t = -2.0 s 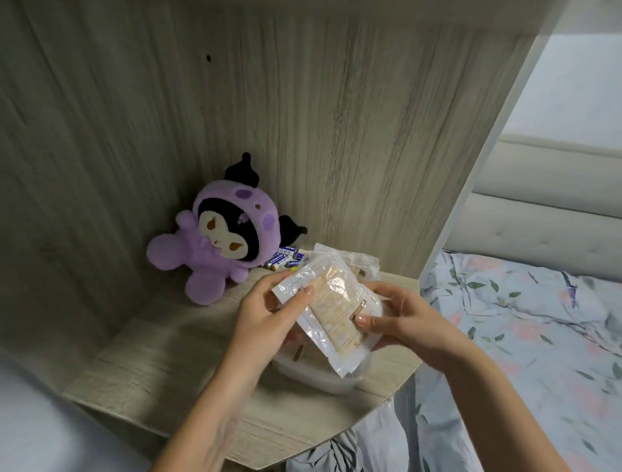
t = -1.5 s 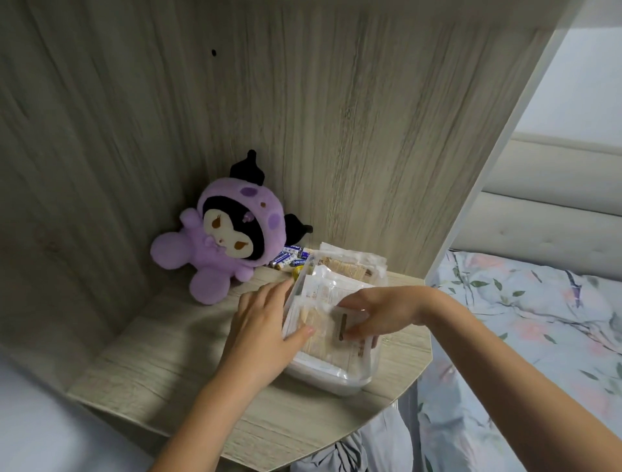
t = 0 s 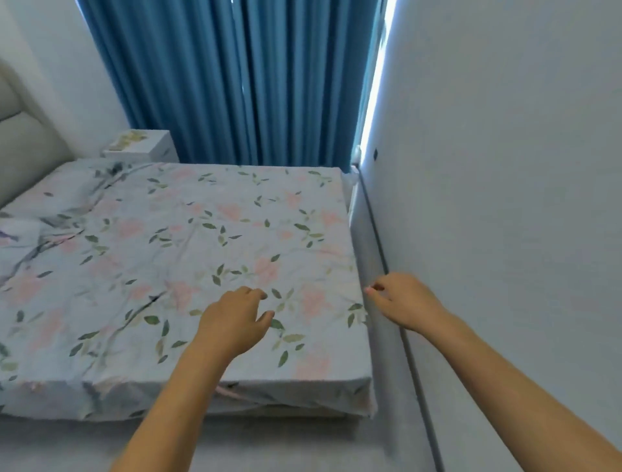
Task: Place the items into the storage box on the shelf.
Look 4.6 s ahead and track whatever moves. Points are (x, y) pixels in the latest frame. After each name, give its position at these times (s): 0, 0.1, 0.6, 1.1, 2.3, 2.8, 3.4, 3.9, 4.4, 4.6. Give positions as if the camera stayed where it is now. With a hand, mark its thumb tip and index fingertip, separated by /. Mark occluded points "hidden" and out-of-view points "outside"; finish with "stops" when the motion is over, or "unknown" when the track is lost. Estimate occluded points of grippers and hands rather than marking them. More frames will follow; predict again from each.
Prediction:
left hand: (274, 304)/(267, 287) (331, 292)/(321, 279) (423, 238)/(411, 229) (392, 184)/(383, 182) (364, 106)/(362, 108) (352, 80)/(351, 83) (324, 73)/(319, 73) (271, 78)/(264, 79) (227, 83)/(222, 86) (207, 81)/(201, 85)
right hand: (364, 288)/(372, 294) (416, 282)/(419, 286) (496, 252)/(489, 239) (440, 188)/(438, 178) (392, 101)/(391, 100) (377, 83)/(377, 83) (342, 70)/(339, 69) (284, 72)/(279, 71) (235, 75)/(230, 76) (215, 76)/(210, 77)

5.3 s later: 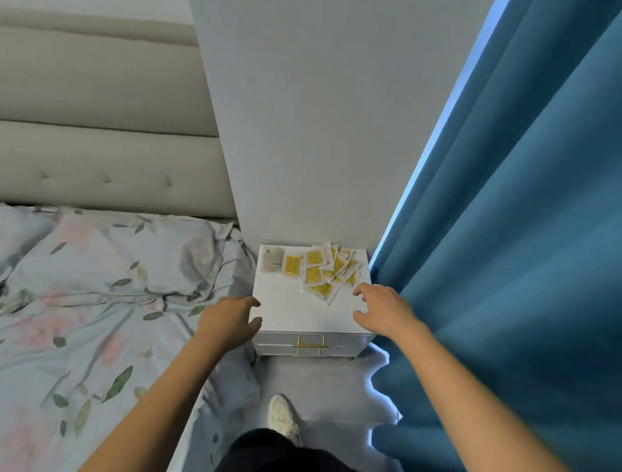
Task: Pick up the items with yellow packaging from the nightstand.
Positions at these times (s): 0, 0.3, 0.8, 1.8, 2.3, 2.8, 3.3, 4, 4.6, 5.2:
yellow patterned packet: (293, 265) (293, 265) (293, 265) (292, 264) (295, 272) (282, 284) (279, 279) hidden hidden hidden
yellow patterned packet: (314, 257) (314, 257) (314, 257) (314, 257) (314, 257) (309, 259) (313, 263) (289, 275) (266, 279) (246, 287)
yellow patterned packet: (313, 275) (313, 275) (313, 275) (313, 275) (313, 275) (313, 275) (313, 275) (313, 275) (299, 259) (269, 260)
left hand: (260, 315)/(259, 298) (265, 248)/(263, 240) (285, 272)/(289, 270) (283, 288)/(286, 286) (291, 271)/(290, 276) (285, 284)/(273, 274) (280, 279)/(282, 269) (283, 270)/(288, 275) (266, 273)/(267, 275) (247, 282)/(246, 281)
right hand: (354, 309)/(352, 288) (348, 262)/(347, 252) (342, 273)/(340, 269) (285, 266)/(301, 256) (291, 265)/(294, 267) (306, 259)/(305, 245) (310, 262)/(309, 253) (305, 259)/(310, 264) (295, 257)/(299, 258) (265, 261)/(275, 256)

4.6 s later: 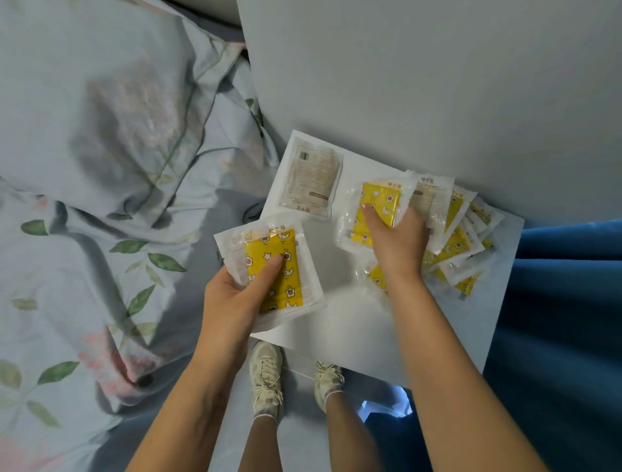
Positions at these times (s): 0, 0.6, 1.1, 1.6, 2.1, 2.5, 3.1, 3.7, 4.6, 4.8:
yellow patterned packet: (273, 271) (215, 277) (49, 328) hidden hidden hidden hidden hidden hidden hidden
yellow patterned packet: (376, 214) (301, 181) (390, 272) hidden hidden hidden hidden hidden hidden hidden
left hand: (278, 260)/(280, 254) (219, 266)/(219, 258) (34, 304)/(72, 294) unknown
right hand: (367, 205)/(375, 207) (293, 179)/(319, 170) (382, 231)/(386, 206) unknown

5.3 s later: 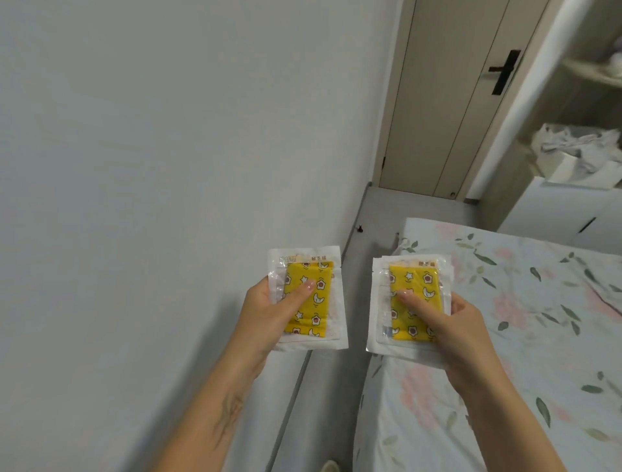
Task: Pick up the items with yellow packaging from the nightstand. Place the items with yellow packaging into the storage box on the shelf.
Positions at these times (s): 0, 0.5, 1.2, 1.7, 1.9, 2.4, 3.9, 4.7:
yellow patterned packet: (308, 299) (345, 199) (370, 135) (401, 105) (412, 95) (425, 82) (593, 55) hidden
yellow patterned packet: (415, 304) (430, 211) (421, 133) (443, 103) (453, 93) (458, 81) (609, 52) outside
left hand: (311, 279)/(308, 275) (349, 185)/(345, 186) (372, 128)/(372, 127) (402, 100)/(402, 99) (413, 89)/(414, 89) (427, 78)/(428, 79) (606, 41)/(605, 56) outside
right hand: (399, 292)/(404, 289) (419, 201)/(427, 203) (415, 127)/(419, 130) (438, 99)/(441, 101) (448, 89)/(452, 91) (454, 79)/(458, 80) (619, 44)/(617, 51) outside

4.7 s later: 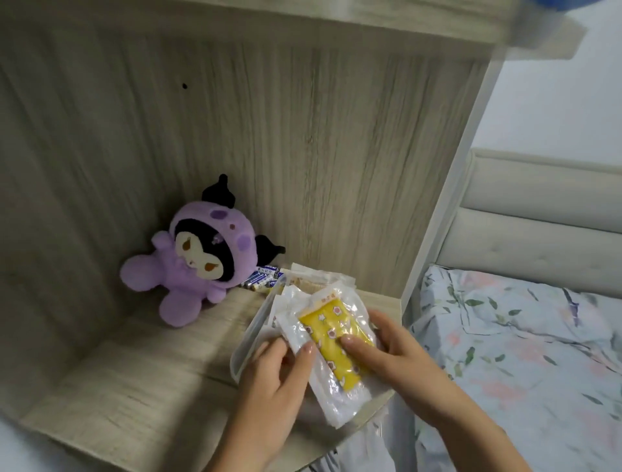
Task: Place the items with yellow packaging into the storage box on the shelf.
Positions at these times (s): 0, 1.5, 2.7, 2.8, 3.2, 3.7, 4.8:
yellow patterned packet: (335, 343) (306, 310) hidden hidden hidden hidden hidden
left hand: (314, 339)/(321, 347) (287, 369)/(296, 360) outside unknown
right hand: (342, 342)/(339, 317) (307, 290)/(308, 296) unknown

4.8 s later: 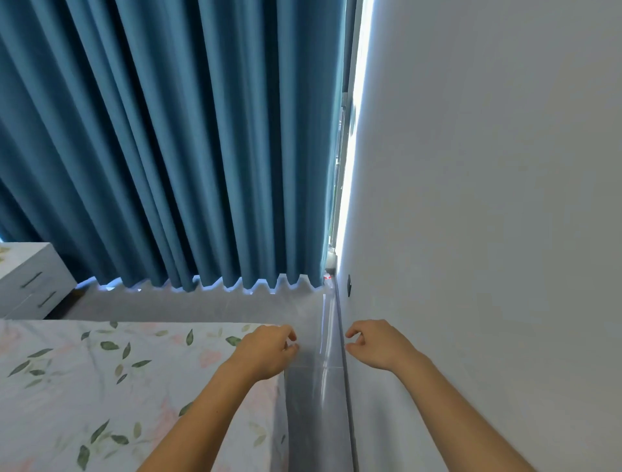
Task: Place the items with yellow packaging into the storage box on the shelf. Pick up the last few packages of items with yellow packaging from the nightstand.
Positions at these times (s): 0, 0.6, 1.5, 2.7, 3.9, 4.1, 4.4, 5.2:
left hand: (298, 340)/(294, 334) (264, 241)/(265, 244) (260, 182)/(258, 184) (93, 195)/(89, 202) outside outside outside outside
right hand: (348, 345)/(345, 336) (322, 241)/(322, 242) (294, 184)/(294, 184) (127, 183)/(124, 186) outside outside outside outside

